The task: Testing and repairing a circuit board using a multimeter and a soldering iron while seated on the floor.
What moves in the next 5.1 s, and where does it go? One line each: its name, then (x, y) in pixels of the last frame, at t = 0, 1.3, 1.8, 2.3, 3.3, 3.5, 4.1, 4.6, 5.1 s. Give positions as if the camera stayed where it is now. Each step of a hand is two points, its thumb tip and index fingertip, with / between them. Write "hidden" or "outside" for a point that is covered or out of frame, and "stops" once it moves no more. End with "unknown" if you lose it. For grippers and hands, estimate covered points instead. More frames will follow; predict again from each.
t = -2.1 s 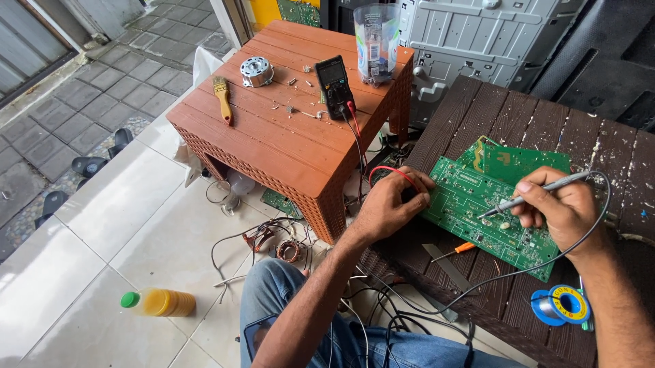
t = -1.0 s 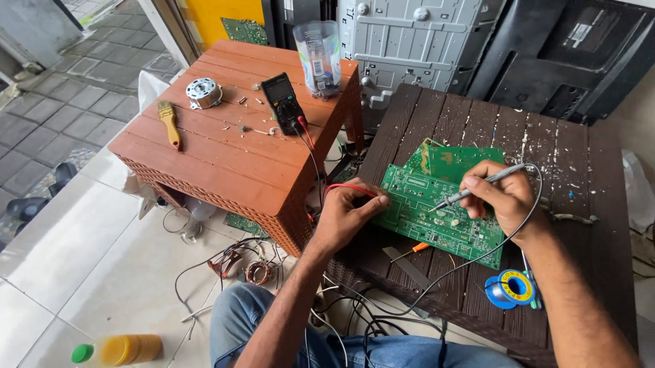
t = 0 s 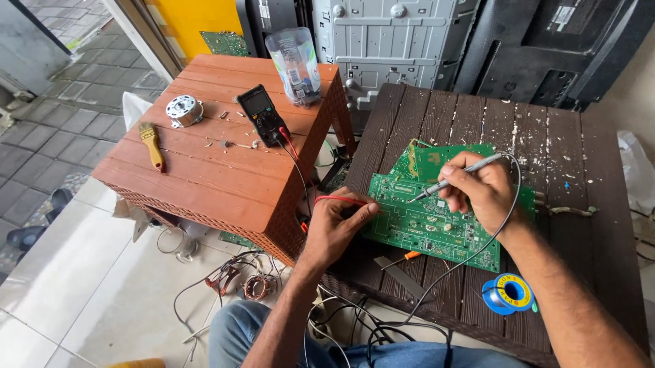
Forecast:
red multimeter probe: (360, 202) (356, 182) stops
left hand: (378, 206)/(377, 208) (373, 183)/(373, 184) (375, 183)/(374, 183) (373, 183)/(373, 187) (371, 182)/(372, 183) (371, 181)/(372, 181) (373, 182)/(372, 181) (371, 184)/(371, 185) (371, 185)/(373, 186)

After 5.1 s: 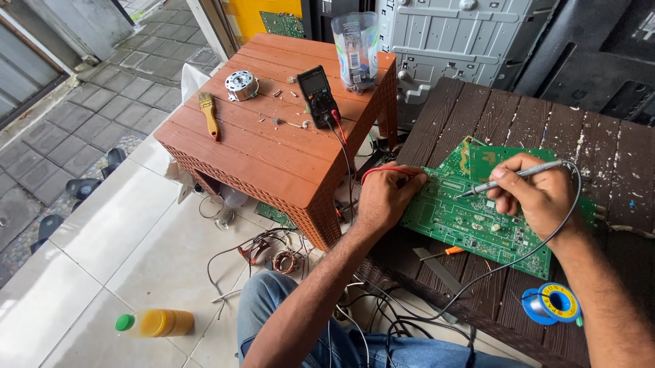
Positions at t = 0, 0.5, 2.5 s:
red multimeter probe: (409, 172) (409, 171) (420, 204)
left hand: (423, 177)/(424, 179) (423, 177)/(424, 176) (423, 215)/(435, 216)
right hand: (497, 172)/(493, 181) (497, 171)/(493, 179) (487, 212)/(480, 205)

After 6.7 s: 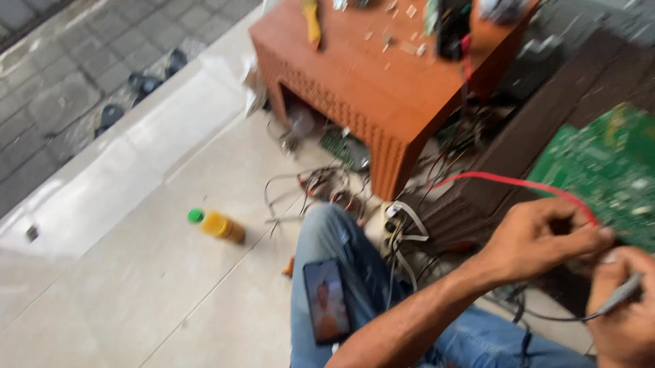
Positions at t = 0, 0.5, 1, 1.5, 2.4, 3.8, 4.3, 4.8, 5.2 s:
gray multimeter probe: (620, 293) outside outside outside outside hidden hidden outside outside
red multimeter probe: (588, 216) (568, 155) (571, 119) (551, 126) (568, 118) hidden hidden (571, 119) (570, 117)
left hand: (608, 234)/(583, 247) (585, 165)/(572, 176) (600, 128)/(586, 130) (569, 142)/(566, 137) (600, 125)/(581, 133) unknown
right hand: (613, 259)/(607, 257) outside outside outside outside (517, 168)/(513, 168) unknown

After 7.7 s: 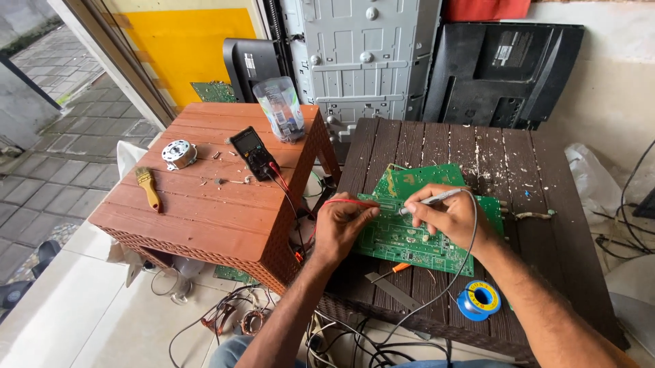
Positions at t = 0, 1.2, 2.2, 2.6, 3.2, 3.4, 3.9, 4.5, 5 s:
gray multimeter probe: (430, 200) (432, 196) (428, 195) (428, 195) (427, 194) (428, 194) (430, 194) (439, 190) (437, 191)
left hand: (383, 209)/(370, 221) (384, 212)/(382, 211) (384, 212)/(382, 211) (383, 212)/(382, 209) (384, 212)/(378, 214) (385, 212)/(379, 213) (382, 212)/(381, 209) (381, 209)/(375, 212) (371, 202)/(365, 206)
right hand: (412, 206)/(407, 206) (415, 199)/(411, 204) (414, 197)/(411, 205) (416, 198)/(411, 204) (411, 196)/(407, 200) (413, 196)/(409, 201) (416, 194)/(411, 203) (425, 184)/(421, 197) (422, 186)/(419, 198)

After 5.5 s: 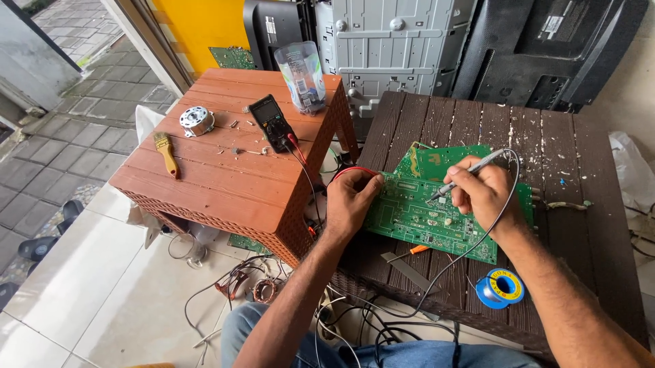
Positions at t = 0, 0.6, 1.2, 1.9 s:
gray multimeter probe: (465, 176) (465, 175) (466, 176) (453, 155)
right hand: (450, 170)/(445, 183) (450, 170)/(445, 183) (455, 171)/(449, 184) (426, 174)/(430, 151)

